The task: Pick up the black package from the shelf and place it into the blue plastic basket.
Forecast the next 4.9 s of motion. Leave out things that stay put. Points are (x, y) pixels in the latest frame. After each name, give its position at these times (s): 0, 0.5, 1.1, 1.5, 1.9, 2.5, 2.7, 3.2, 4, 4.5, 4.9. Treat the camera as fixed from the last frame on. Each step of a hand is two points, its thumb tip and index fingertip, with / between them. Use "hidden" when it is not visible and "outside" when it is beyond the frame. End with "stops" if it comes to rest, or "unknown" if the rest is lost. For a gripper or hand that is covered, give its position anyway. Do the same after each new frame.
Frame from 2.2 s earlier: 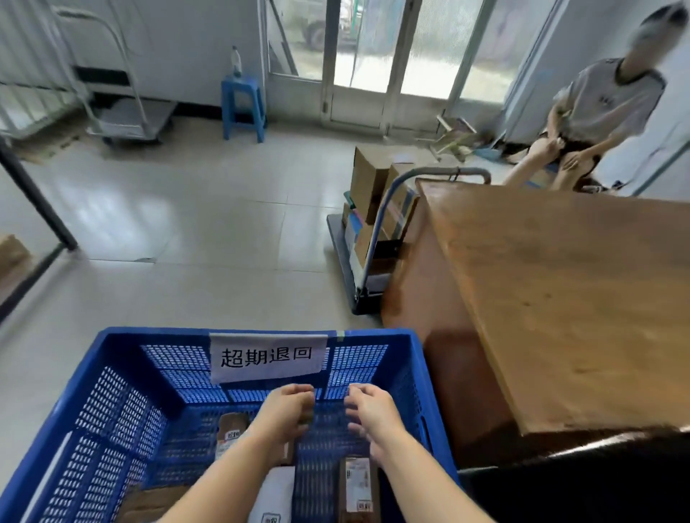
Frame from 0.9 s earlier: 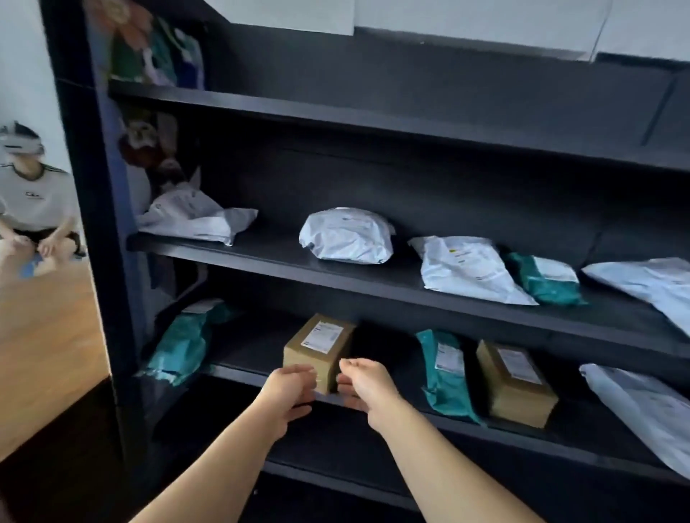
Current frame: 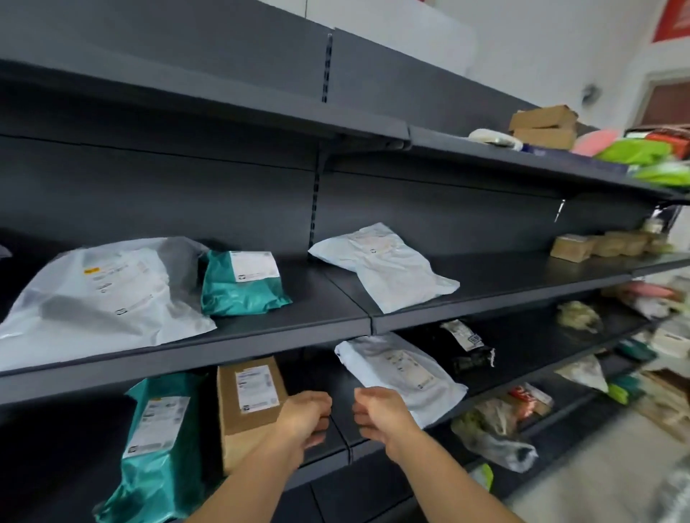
black plastic package: (457, 345) (457, 345) (457, 345) (457, 345) (457, 345) (457, 345) (457, 345) (466, 353) (450, 341) (411, 358) (362, 410)
white mailer bag with yellow-marked label: (403, 375) (403, 375) (414, 384) (410, 391) (403, 387) (414, 378) stops
left hand: (326, 405)/(334, 401) (380, 375)/(383, 374) (397, 382)/(384, 384) (392, 397)/(386, 388) (368, 400)/(371, 379) (407, 364)/(387, 351) (439, 355)/(422, 347) (456, 354)/(441, 345) (437, 339)/(431, 335) (404, 375)/(390, 366) (357, 450)/(339, 438)
right hand: (354, 396)/(352, 400) (414, 364)/(413, 367) (439, 366)/(441, 371) (434, 379)/(433, 376) (437, 388)/(434, 382) (446, 364)/(443, 366) (470, 348)/(468, 349) (481, 343)/(477, 342) (469, 326)/(465, 325) (444, 345)/(436, 344) (404, 381)/(391, 374)

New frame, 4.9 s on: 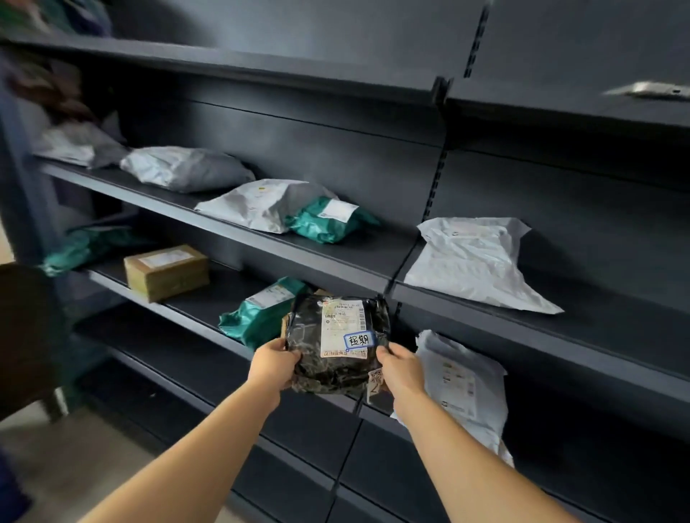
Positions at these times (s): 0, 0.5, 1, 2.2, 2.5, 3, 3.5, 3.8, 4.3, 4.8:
black plastic package: (336, 344) (195, 336) (101, 317) outside outside outside outside outside outside outside
left hand: (296, 351)/(297, 339) (145, 355)/(152, 339) (49, 347)/(55, 334) outside outside outside outside outside outside outside
right hand: (380, 346)/(386, 342) (245, 330)/(254, 326) (150, 307)/(151, 306) outside outside outside outside outside outside outside

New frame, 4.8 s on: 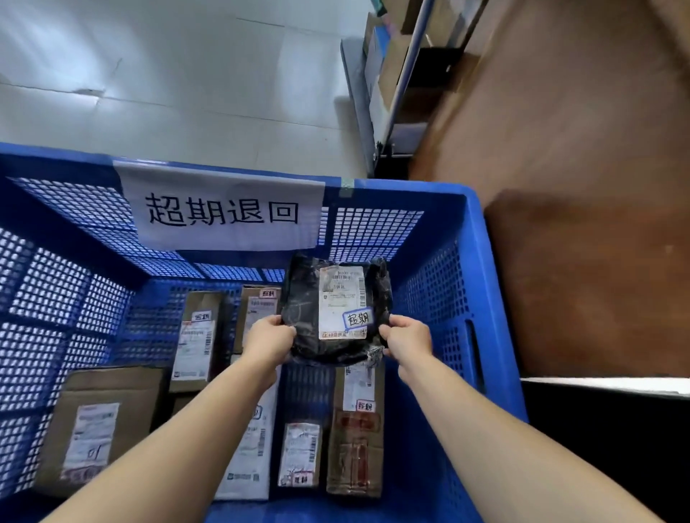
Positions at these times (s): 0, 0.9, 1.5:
black plastic package: (336, 310) (324, 311) (322, 312)
left hand: (291, 333)/(300, 324) (306, 345)/(300, 323) (316, 343)/(315, 325)
right hand: (380, 329)/(383, 316) (355, 341)/(357, 330) (349, 342)/(348, 334)

